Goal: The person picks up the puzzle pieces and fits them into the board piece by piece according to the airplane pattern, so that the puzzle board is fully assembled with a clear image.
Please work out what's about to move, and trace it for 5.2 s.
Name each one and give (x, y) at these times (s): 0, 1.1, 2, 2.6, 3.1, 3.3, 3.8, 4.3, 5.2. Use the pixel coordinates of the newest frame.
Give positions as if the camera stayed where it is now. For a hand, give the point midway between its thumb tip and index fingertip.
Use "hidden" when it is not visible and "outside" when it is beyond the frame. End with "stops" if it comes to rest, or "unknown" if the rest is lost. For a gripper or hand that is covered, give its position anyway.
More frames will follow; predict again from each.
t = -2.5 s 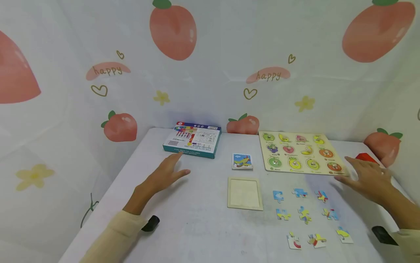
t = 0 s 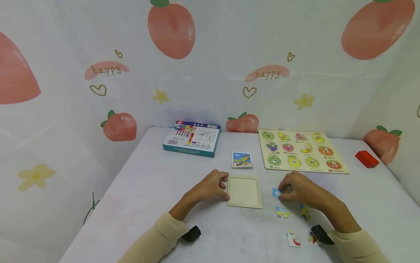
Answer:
blue corner puzzle piece with cloud: (277, 193) (274, 191) (242, 183) (235, 182) stops
right hand: (277, 197) (275, 194) (244, 185) (236, 185) (235, 184) (235, 184) (242, 182) (256, 183) (297, 191)

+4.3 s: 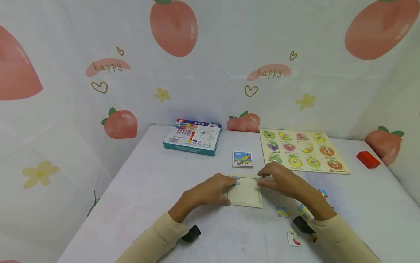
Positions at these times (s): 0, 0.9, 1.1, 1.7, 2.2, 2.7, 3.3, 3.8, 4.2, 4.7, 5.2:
blue sky edge puzzle piece: (301, 190) (300, 190) (300, 190) (300, 190) (299, 189) (294, 187) (279, 180) (258, 180) (247, 180) (243, 180) (242, 180)
right hand: (257, 182) (298, 191) (301, 192) (301, 194) (300, 194) (295, 191) (280, 186) (260, 184) (249, 183) (246, 184) (244, 184)

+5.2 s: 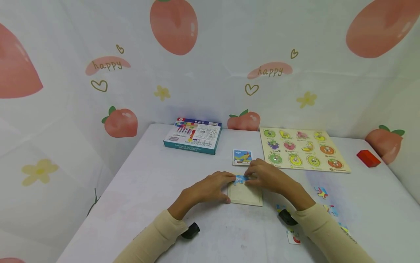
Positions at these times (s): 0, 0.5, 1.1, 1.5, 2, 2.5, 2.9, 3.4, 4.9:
right hand: (244, 183) (243, 182) (244, 183) (244, 183) (246, 182) (277, 184) (306, 189) (325, 192) (323, 194)

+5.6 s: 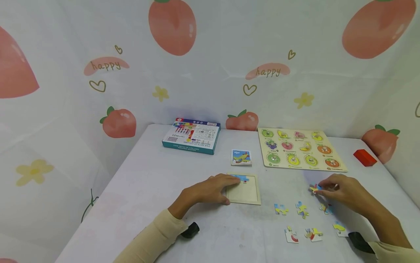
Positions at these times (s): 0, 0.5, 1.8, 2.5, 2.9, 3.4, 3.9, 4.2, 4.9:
puzzle piece with red airplane tail: (316, 188) (297, 185) (256, 179) (250, 179) stops
right hand: (317, 191) (297, 189) (257, 183) (251, 182) (251, 183) (251, 183) (251, 183) (251, 183) (257, 184)

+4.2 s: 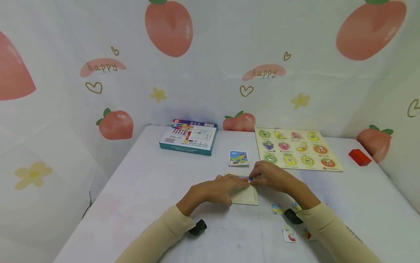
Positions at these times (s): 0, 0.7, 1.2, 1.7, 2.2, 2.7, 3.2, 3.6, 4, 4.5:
blue and yellow edge puzzle piece: (278, 209) (278, 209) (278, 209) (277, 209) (277, 209) (277, 209) (273, 207) (266, 200) (252, 190) (235, 186)
left hand: (238, 194) (238, 194) (239, 194) (236, 192) (231, 190) (226, 190) stops
right hand: (249, 184) (254, 185) (272, 204) (278, 215) (277, 216) (277, 215) (273, 212) (268, 205) (254, 195) (239, 191)

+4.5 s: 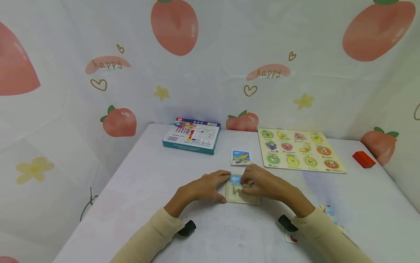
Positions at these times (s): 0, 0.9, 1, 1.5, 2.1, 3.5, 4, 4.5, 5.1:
right hand: (241, 190) (233, 190) (233, 190) (234, 190) (235, 189) (252, 188) (273, 196) (297, 208) (302, 214)

